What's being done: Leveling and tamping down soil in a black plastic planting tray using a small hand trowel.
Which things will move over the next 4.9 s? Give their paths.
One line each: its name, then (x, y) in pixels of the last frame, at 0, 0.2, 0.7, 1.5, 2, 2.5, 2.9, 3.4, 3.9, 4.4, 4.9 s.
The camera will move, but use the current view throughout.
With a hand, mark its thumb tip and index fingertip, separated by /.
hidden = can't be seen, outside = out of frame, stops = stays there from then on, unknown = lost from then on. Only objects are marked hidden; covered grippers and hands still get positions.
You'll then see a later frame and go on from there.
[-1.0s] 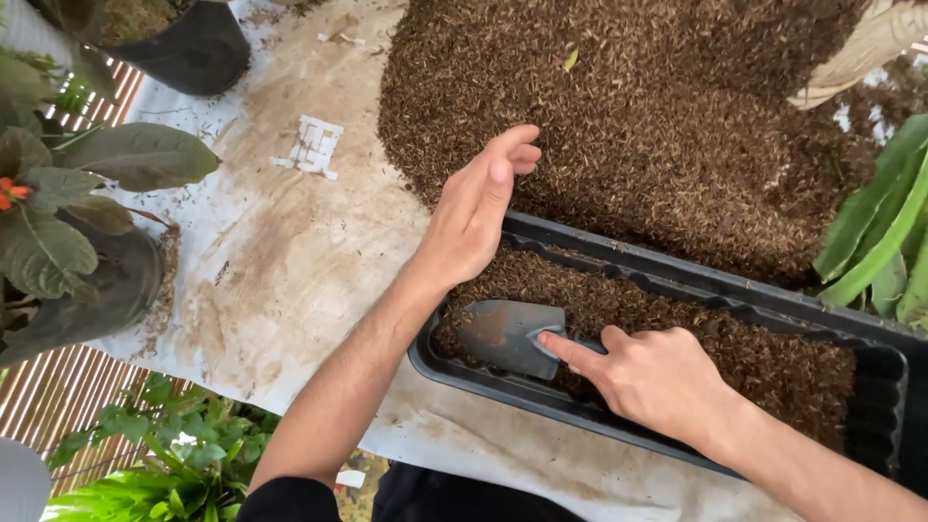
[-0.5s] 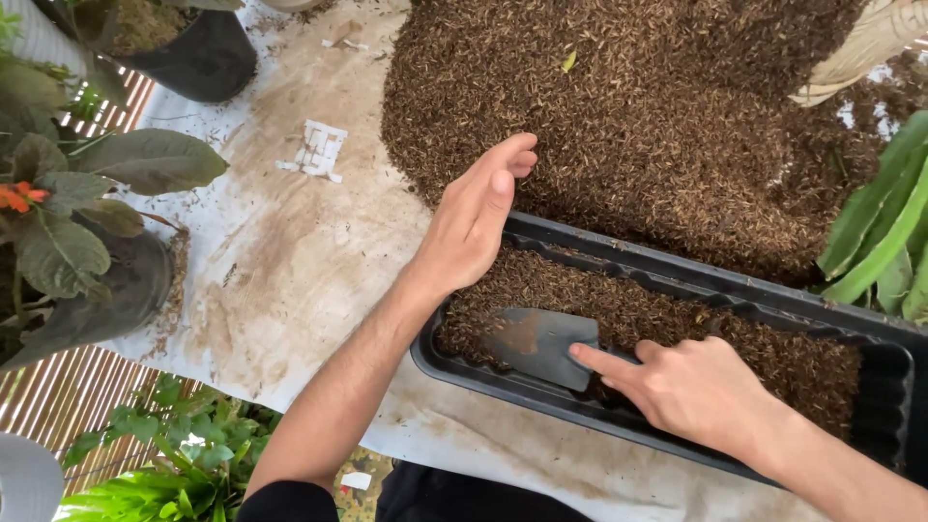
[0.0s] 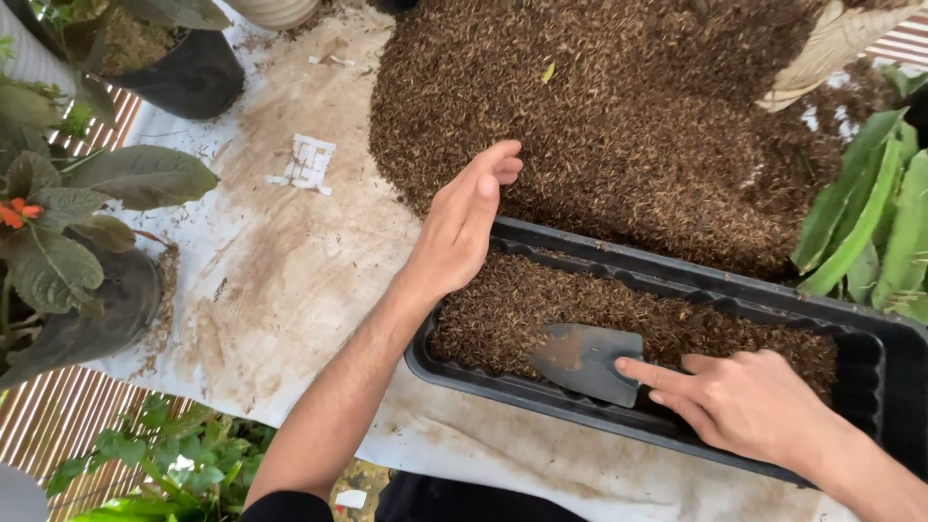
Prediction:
small metal hand trowel: (600, 364) (554, 349) (523, 340) (569, 330) (532, 318) (581, 333) (542, 294) (562, 299) (613, 316) (676, 339) (553, 331)
black plastic planting tray: (664, 352) (664, 352) (664, 352) (664, 352) (664, 352) (664, 352) (664, 352) (664, 352) (664, 352) (642, 348) (599, 316)
left hand: (489, 184)/(518, 144) (487, 180)/(518, 144) (483, 175)/(515, 145) (489, 179)/(519, 143) (479, 175)/(515, 144) (484, 178)/(515, 148) (487, 177)/(521, 149) (513, 193)/(536, 166) (533, 208)/(540, 182) (528, 235)/(529, 224) (545, 207)/(520, 222)
right hand: (658, 396)/(618, 361) (612, 381)/(575, 344) (579, 366)/(542, 342) (628, 368)/(592, 326) (581, 351)/(548, 322) (631, 365)/(598, 331) (587, 325)/(559, 295) (609, 327)/(579, 295) (661, 349)/(634, 307) (739, 381)/(702, 335) (607, 352)/(567, 331)

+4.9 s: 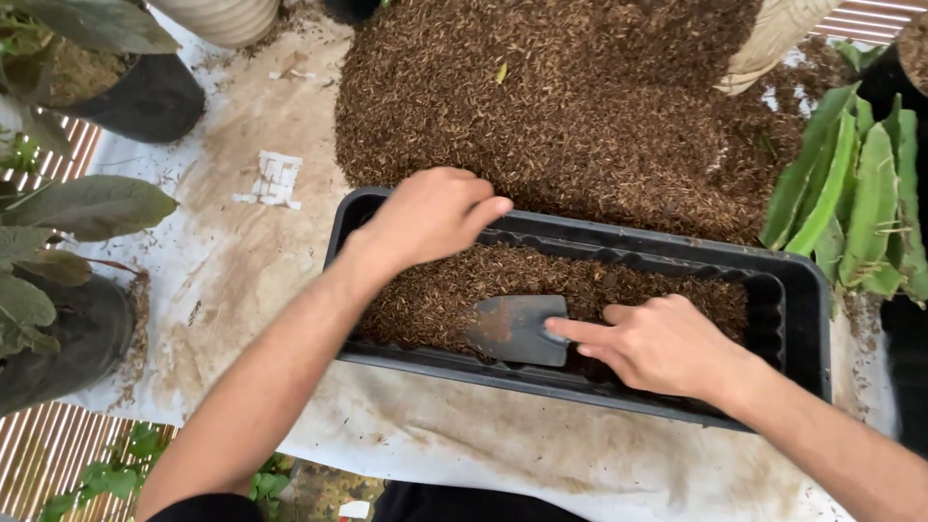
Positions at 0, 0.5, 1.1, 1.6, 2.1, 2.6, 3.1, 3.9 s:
small metal hand trowel: (531, 329) (556, 330) (565, 286) (584, 292) (507, 287) (539, 295) (519, 309) (613, 310)
left hand: (511, 207)/(489, 222) (512, 208)/(486, 215) (550, 213)/(503, 224) (545, 214)/(504, 221) (531, 200)/(493, 218) (527, 207)/(502, 210) stops
right hand: (584, 345)/(545, 327) (609, 347)/(568, 326) (614, 314)/(585, 283) (633, 318)/(602, 282) (555, 306)/(523, 284) (589, 316)/(556, 293) (575, 336)/(537, 305) (671, 336)/(636, 307)

